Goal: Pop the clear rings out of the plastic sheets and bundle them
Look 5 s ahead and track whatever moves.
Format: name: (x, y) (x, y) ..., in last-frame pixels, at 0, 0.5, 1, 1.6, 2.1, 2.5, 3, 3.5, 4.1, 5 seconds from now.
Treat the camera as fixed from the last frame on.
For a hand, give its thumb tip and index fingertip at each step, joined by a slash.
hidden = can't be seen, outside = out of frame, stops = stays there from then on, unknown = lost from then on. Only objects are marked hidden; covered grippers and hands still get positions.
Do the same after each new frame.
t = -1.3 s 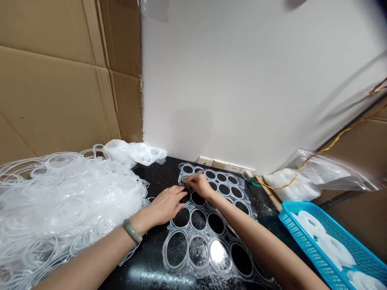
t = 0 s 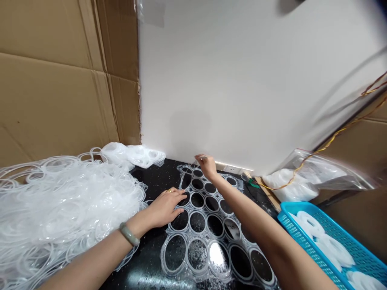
clear plastic sheet of rings: (212, 206) (213, 206) (217, 214) (211, 209) stops
thin white pick tool: (203, 157) (216, 159) (212, 174) (202, 162) (201, 164) (198, 167) (194, 170) (196, 166) (191, 169) (221, 184)
bunch of clear rings: hidden hidden (185, 191) hidden hidden hidden hidden hidden hidden (182, 144)
left hand: (183, 210)/(189, 198) (183, 199)/(187, 191) (188, 185)/(189, 186) (184, 167)/(181, 166) (183, 166)/(184, 167) (187, 180)/(188, 182) (185, 180)/(183, 185) (184, 180)/(188, 179) (181, 178)/(183, 182) (186, 140)/(188, 142)
right hand: (196, 157)/(193, 159) (202, 161)/(203, 166) (200, 181)/(196, 183) (190, 166)/(191, 168) (189, 169)/(189, 170) (188, 172)/(187, 173) (187, 174)/(185, 175) (186, 171)/(186, 173) (184, 171)/(183, 174) (208, 190)/(207, 191)

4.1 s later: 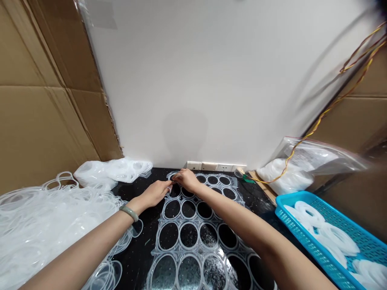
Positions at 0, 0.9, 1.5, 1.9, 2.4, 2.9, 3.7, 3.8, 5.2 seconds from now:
clear plastic sheet of rings: (204, 213) (204, 213) (204, 213) (204, 213) (204, 213) (204, 213) (200, 209) (200, 208) (200, 158)
thin white pick tool: (180, 176) (210, 189) (202, 225) (117, 245) (138, 200) (179, 189) (231, 181) (231, 183) (349, 131)
bunch of clear rings: hidden (163, 153) (169, 142) (153, 139) (105, 158) (133, 233) hidden hidden (107, 91)
left hand: (169, 188)/(172, 191) (166, 148)/(170, 149) (172, 128)/(178, 133) (152, 122)/(160, 127) (123, 143)/(131, 148) (151, 222)/(158, 221) outside/(265, 272) (274, 289)/(268, 282) (145, 66)/(161, 75)
right hand: (172, 180)/(172, 182) (196, 199)/(196, 199) (185, 257)/(173, 228) outside (124, 229)/(127, 225) (160, 212)/(161, 211) (231, 182)/(226, 181) (232, 184)/(226, 183) (301, 134)/(294, 135)

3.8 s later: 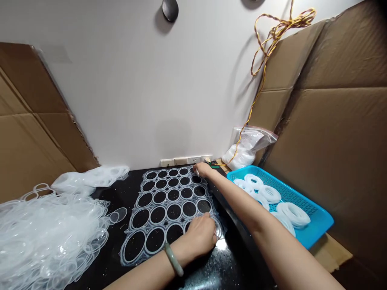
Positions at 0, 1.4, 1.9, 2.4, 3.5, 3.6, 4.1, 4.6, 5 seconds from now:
clear plastic sheet of rings: (173, 197) (148, 153) (164, 150) (171, 196) (175, 200) stops
thin white pick tool: (197, 172) (228, 119) (219, 110) (237, 208) (171, 282) (166, 281) (152, 267) (156, 228) (146, 231)
bunch of clear rings: hidden (49, 121) (103, 129) (102, 232) (115, 269) (116, 272) (111, 268) (106, 275) (102, 281)
left hand: (215, 236)/(214, 234) (69, 106)/(81, 108) (116, 123)/(123, 123) (121, 222)/(125, 224) (125, 266)/(134, 261) (123, 264)/(132, 261) (116, 268)/(132, 254) (114, 288)/(132, 266) outside/(137, 270)
right hand: (197, 172)/(194, 172) (205, 125)/(206, 127) (200, 119)/(203, 117) (213, 194)/(213, 198) (147, 264)/(148, 267) (145, 262)/(145, 267) (136, 256)/(139, 255) (139, 240)/(134, 239) (129, 250)/(132, 252)

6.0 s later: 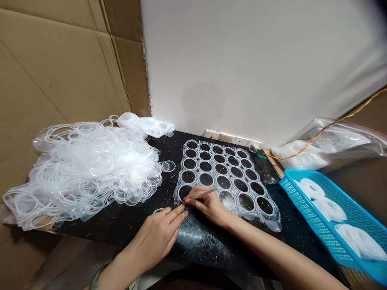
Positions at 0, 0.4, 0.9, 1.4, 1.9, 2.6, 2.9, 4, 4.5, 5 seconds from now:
thin white pick tool: (201, 194) (202, 204) (208, 157) (209, 163) (201, 156) (198, 163) (196, 165) (218, 145) (207, 141) (201, 143)
bunch of clear rings: (159, 213) (161, 213) hidden hidden hidden hidden hidden (181, 177) (184, 171) (185, 173)
left hand: (176, 225)/(189, 214) (175, 225)/(189, 214) (180, 217)/(189, 211) (185, 202)/(191, 193) (189, 183)/(194, 174) (187, 185)/(191, 175) (186, 185)/(191, 176) (184, 160)/(187, 140) (190, 162)/(191, 163) (190, 167)/(194, 163)
right hand: (187, 200)/(185, 203) (188, 195)/(184, 192) (196, 160)/(194, 160) (195, 166)/(193, 170) (189, 161)/(190, 165) (189, 165)/(187, 169) (190, 161)/(187, 160) (200, 151)/(196, 157) (194, 149)/(196, 151) (190, 150)/(192, 153)

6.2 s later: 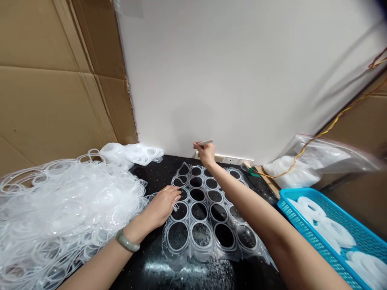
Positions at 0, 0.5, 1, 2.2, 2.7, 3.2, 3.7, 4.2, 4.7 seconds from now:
thin white pick tool: (204, 143) (190, 176) (174, 181) (195, 173) (195, 167) (205, 176) (210, 175) (220, 188) (236, 230)
bunch of clear rings: (175, 206) (174, 208) (173, 206) (179, 176) (175, 181) (171, 182) (171, 183) (183, 181) (184, 218)
left hand: (180, 197)/(184, 194) (179, 198)/(184, 195) (178, 198)/(183, 198) (179, 173)/(183, 175) (174, 178)/(182, 175) (169, 180)/(181, 176) (169, 181)/(181, 176) (190, 183)/(192, 169) (191, 218)/(195, 214)
right hand: (193, 144)/(192, 147) (184, 172)/(179, 172) (176, 184)/(173, 182) (185, 173)/(190, 173) (189, 167)/(194, 166) (197, 175)/(202, 177) (205, 167)/(205, 173) (207, 182)/(208, 186) (220, 223)/(205, 216)

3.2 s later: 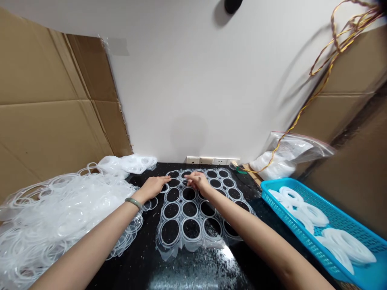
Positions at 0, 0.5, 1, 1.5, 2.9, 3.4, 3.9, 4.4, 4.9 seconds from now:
thin white pick tool: (193, 177) (197, 175) (203, 184) (215, 218) (210, 226) (210, 232) (209, 245) (227, 181) (207, 197)
bunch of clear rings: (164, 187) (164, 187) (173, 183) (170, 211) (177, 272) (176, 272) (173, 270) (171, 265) (178, 248)
left hand: (162, 185)/(174, 180) (162, 185)/(174, 180) (179, 184)/(181, 172) (177, 211)/(180, 207) (190, 262)/(196, 254) (190, 261)/(196, 254) (190, 259)/(194, 259) (188, 256)/(194, 259) (187, 233)/(194, 231)
right hand: (186, 177)/(191, 179) (192, 169)/(193, 174) (190, 180)/(193, 185) (200, 213)/(191, 210) (196, 234)/(196, 238) (196, 238)/(195, 241) (196, 231)/(192, 230) (212, 180)/(210, 181) (192, 204)/(193, 206)

